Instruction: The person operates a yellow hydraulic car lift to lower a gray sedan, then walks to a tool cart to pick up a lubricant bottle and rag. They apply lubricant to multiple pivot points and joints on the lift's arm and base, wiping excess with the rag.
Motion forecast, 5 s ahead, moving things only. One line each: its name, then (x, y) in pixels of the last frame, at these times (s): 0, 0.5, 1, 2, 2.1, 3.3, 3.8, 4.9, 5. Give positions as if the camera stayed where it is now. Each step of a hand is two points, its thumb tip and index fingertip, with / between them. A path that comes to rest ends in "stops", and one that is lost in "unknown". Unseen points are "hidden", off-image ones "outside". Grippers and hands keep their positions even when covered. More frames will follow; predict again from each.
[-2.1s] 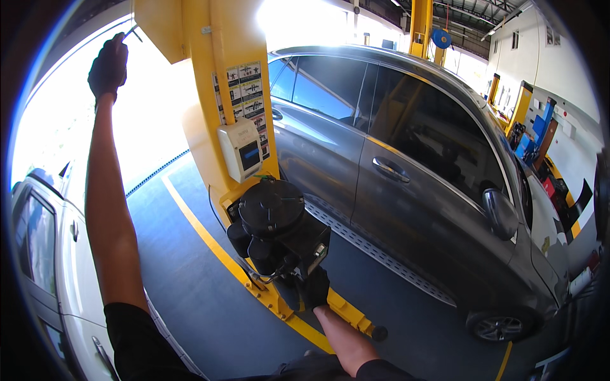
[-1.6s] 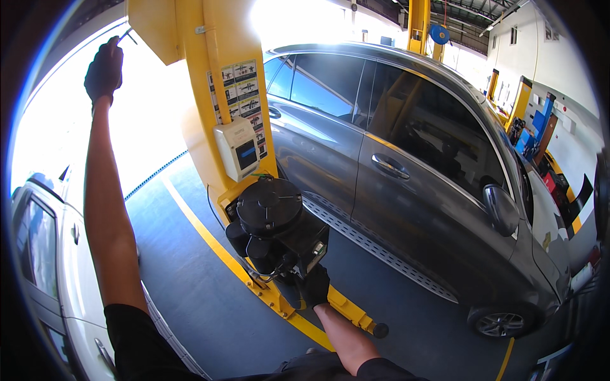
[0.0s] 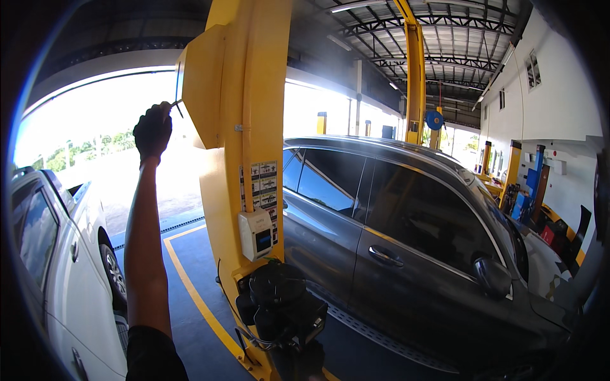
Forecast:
small dark rag: hidden hidden hidden hidden hidden (181, 380) (202, 375) hidden hidden
left hand: (166, 114)/(164, 109) (165, 114)/(163, 108) (167, 115)/(166, 107) (168, 116)/(167, 110) (170, 117)/(169, 111) (182, 367)/(184, 362) (207, 359)/(212, 349) (288, 353)/(286, 341) (292, 353)/(289, 339)
right hand: (294, 343)/(306, 342) (292, 345)/(306, 343) (297, 346)/(304, 345) (301, 353)/(307, 345) (307, 357)/(309, 353) (283, 231)/(285, 232) (208, 355)/(213, 347) outside outside

